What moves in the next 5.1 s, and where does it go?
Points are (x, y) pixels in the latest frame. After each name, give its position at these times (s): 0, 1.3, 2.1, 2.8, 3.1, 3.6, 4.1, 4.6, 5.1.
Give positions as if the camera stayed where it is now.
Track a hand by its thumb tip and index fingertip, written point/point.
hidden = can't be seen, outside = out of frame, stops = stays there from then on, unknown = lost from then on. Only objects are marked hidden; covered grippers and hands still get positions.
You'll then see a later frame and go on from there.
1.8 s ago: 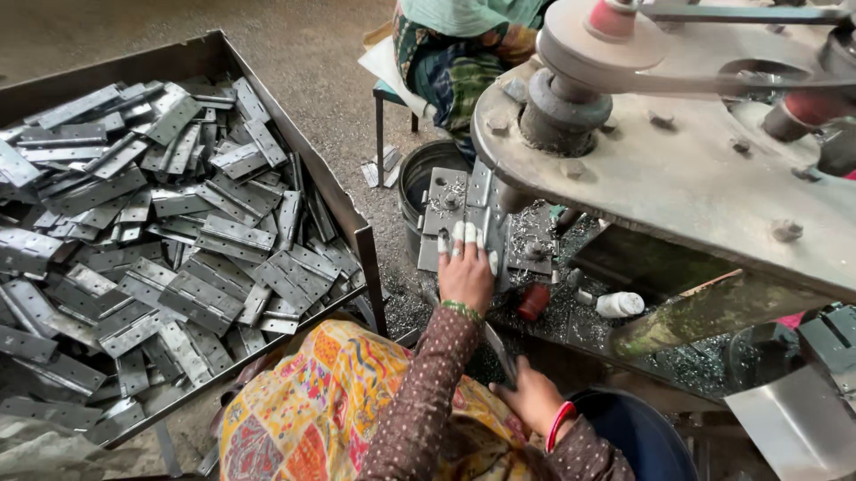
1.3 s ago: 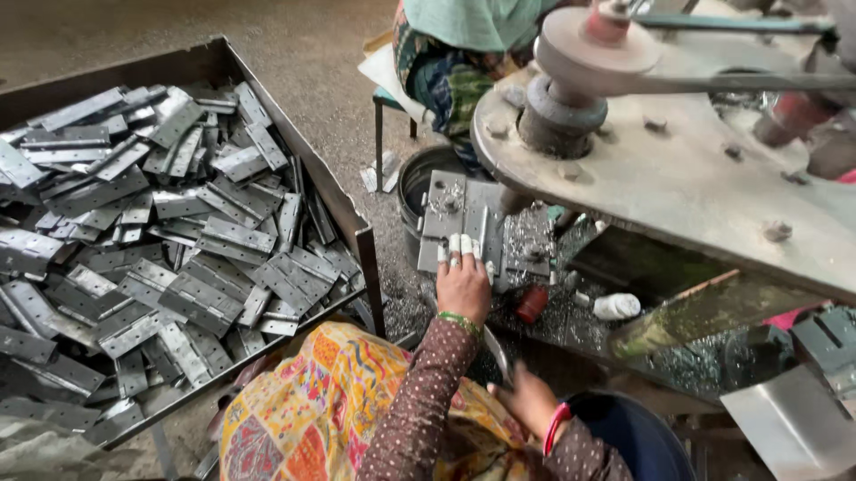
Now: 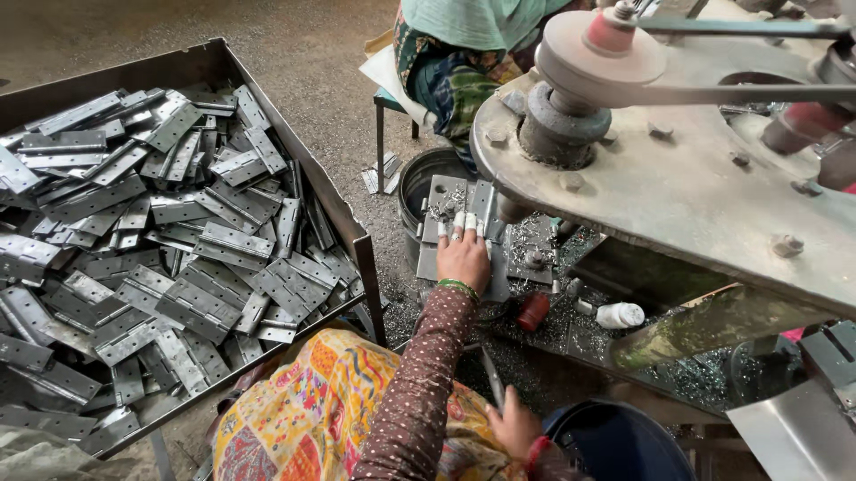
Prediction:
metal feed lever: (492, 374) (500, 365) (501, 366) (498, 365) (498, 374) (495, 373) (495, 371) (506, 359) (510, 358)
steel hinge: (484, 212) (467, 258) (488, 263) (485, 243) (485, 245) (489, 227) (487, 213) stops
steel hinge: (289, 289) (289, 289) (289, 289) (289, 289) (289, 289) (289, 289) (289, 289) (258, 291) (285, 274)
left hand: (477, 248)/(474, 244) (471, 281)/(449, 258) (490, 295)/(478, 268) (477, 285)/(473, 270) (478, 283)/(474, 269) (482, 275)/(479, 260) (484, 254)/(477, 238) (310, 276)/(261, 274) (303, 282)/(283, 276)
right hand: (487, 404)/(506, 390) (492, 401)/(512, 389) (498, 402)/(522, 385) (495, 400)/(517, 380) (491, 407)/(518, 387) (491, 410)/(517, 385) (484, 403)/(505, 389) (504, 402)/(523, 387) (509, 402)/(527, 389)

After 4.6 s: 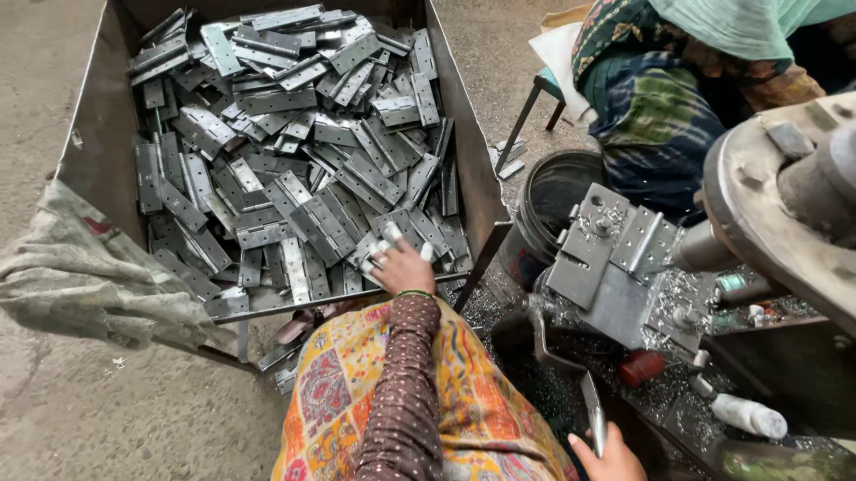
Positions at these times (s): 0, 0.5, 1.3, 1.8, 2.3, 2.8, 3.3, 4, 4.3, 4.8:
metal feed lever: (587, 394) (595, 397) (593, 413) (571, 401) (568, 405) (572, 406) (570, 404) (591, 405) stops
steel hinge: (388, 240) (416, 234) (634, 318) (631, 293) (635, 273) (645, 259) (641, 243) (629, 346) (606, 300) (621, 302)
left hand: (430, 241)/(387, 223) (421, 244)/(405, 232) (636, 352)/(621, 318) (611, 337)/(610, 311) (615, 311)/(613, 287) (626, 303)/(625, 281) (624, 281)/(621, 270) (616, 359)/(623, 344) (647, 327)/(657, 307) (617, 346)/(614, 315)
right hand: (571, 436)/(595, 429) (581, 440)/(603, 434) (572, 437)/(601, 435) (555, 435)/(588, 422) (551, 435)/(578, 424) (559, 433)/(589, 422) (557, 430)/(583, 421) (574, 432)/(597, 423) (574, 432)/(596, 429) (570, 433)/(594, 433)

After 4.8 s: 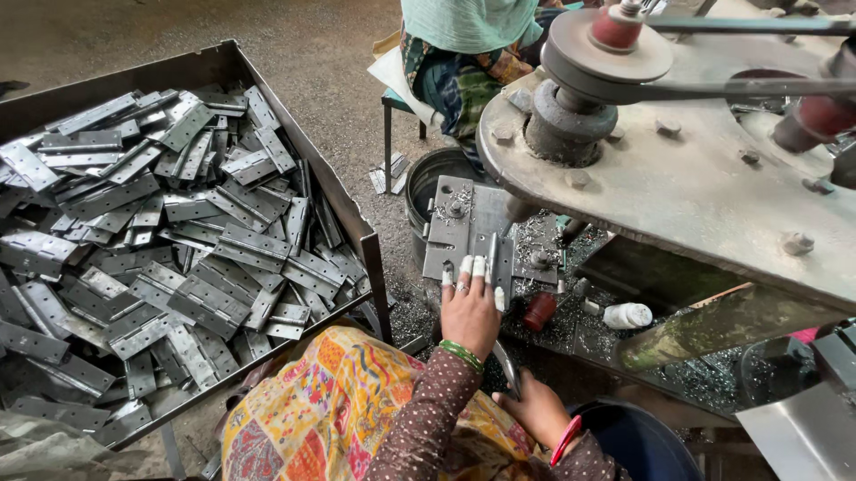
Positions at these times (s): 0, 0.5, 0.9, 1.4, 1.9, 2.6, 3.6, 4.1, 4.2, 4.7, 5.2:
metal feed lever: (506, 363) (497, 361) (494, 367) (496, 377) (496, 371) (507, 366) (516, 347) (508, 354) (506, 354) (507, 359) (500, 365)
steel hinge: (491, 265) (486, 257) (488, 249) (488, 242) (493, 221) (499, 202) (497, 206) (497, 206) (497, 206) (497, 206) (493, 198)
steel hinge: (314, 275) (314, 275) (314, 275) (314, 275) (314, 275) (314, 275) (317, 254) (335, 238) (392, 240) (496, 264) (492, 252)
left hand: (493, 303)/(483, 278) (480, 288)/(473, 269) (482, 289)/(478, 267) (482, 276)/(476, 260) (491, 264)/(484, 252) (491, 255)/(487, 240) (329, 260)/(336, 257) (329, 245)/(315, 220) (383, 240)/(370, 213) (508, 293)/(485, 269) (490, 283)/(483, 263)
right hand: (496, 395)/(518, 386) (494, 402)/(516, 378) (488, 402)/(511, 377) (488, 407)/(509, 384) (493, 403)/(516, 381) (497, 399)/(517, 386) (517, 391)/(533, 379) (504, 391)/(525, 383) (500, 391)/(523, 383) (501, 394)/(524, 379) (499, 403)/(520, 383)

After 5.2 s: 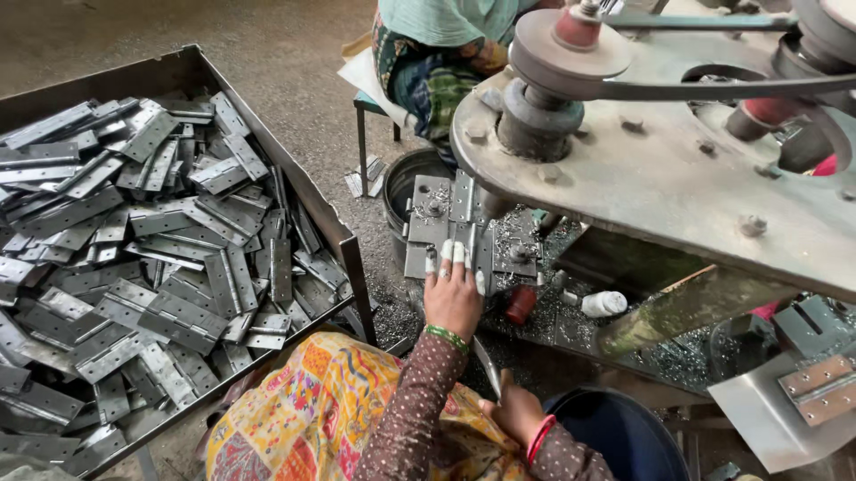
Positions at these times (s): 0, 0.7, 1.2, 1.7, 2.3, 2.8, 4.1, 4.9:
steel hinge: (471, 253) (468, 250) (473, 246) (476, 227) (472, 212) (484, 304) (474, 253) (473, 224)
left hand: (471, 283)/(463, 263) (468, 276)/(459, 259) (469, 281)/(463, 267) (472, 270)/(468, 253) (466, 253)/(463, 244) (472, 311)/(475, 301) (469, 279)/(465, 256) (472, 260)/(467, 241)

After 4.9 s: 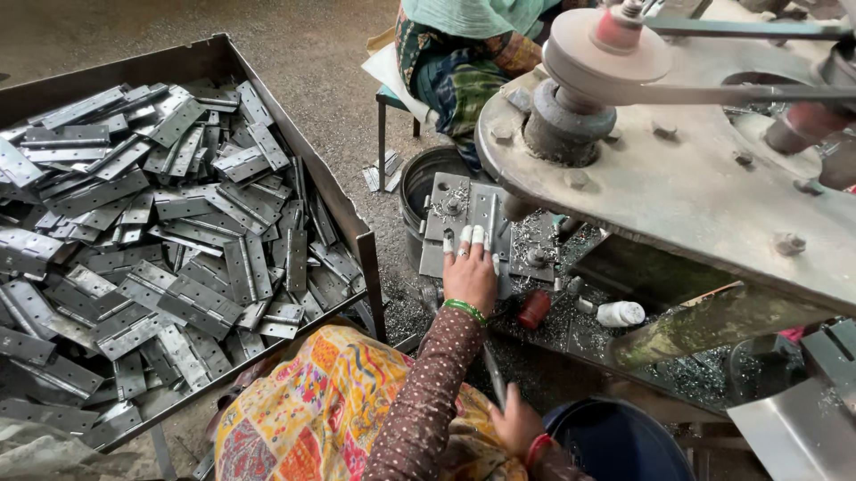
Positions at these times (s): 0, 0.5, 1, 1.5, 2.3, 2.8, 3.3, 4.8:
metal feed lever: (494, 373) (498, 367) (503, 357) (510, 355) (515, 350) (505, 349) stops
steel hinge: (490, 224) (489, 213) (495, 207) (491, 205) (491, 205) (491, 205) (491, 205) (492, 191)
steel hinge: (297, 262) (297, 262) (297, 262) (297, 262) (299, 236) (291, 245) (461, 255) (487, 244)
left hand: (487, 261)/(483, 242) (483, 254)/(480, 246) (487, 250)/(483, 243) (396, 256)/(385, 242) (301, 251)/(286, 237) (301, 257)/(269, 250) (470, 284)/(450, 258) (487, 275)/(477, 257)

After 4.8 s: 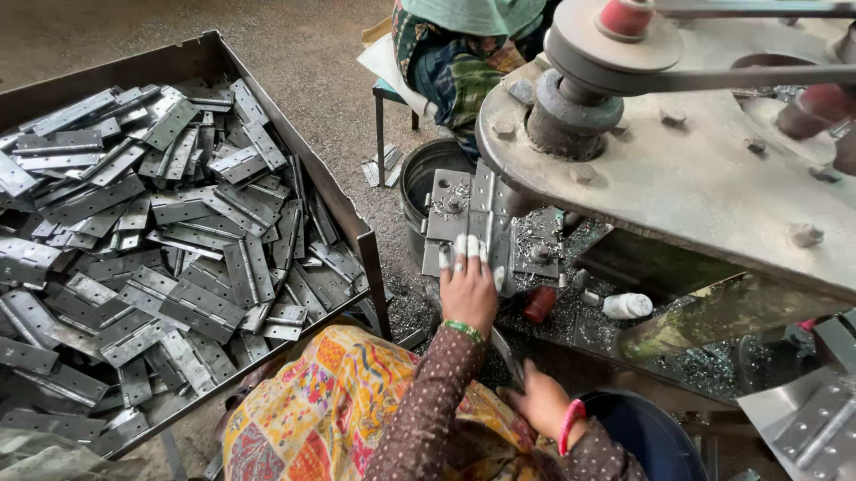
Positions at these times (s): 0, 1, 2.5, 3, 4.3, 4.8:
steel hinge: (487, 243) (491, 225) (494, 288) (466, 260) (489, 255) (489, 252)
left hand: (488, 275)/(478, 256) (484, 266)/(479, 251) (482, 319)/(483, 292) (489, 282)/(487, 259) (493, 289)/(481, 270) (483, 283)/(478, 266)
right hand: (506, 397)/(529, 369) (499, 404)/(524, 376) (498, 388)/(516, 378) (499, 396)/(516, 388) (501, 386)/(520, 368) (504, 398)/(529, 376)

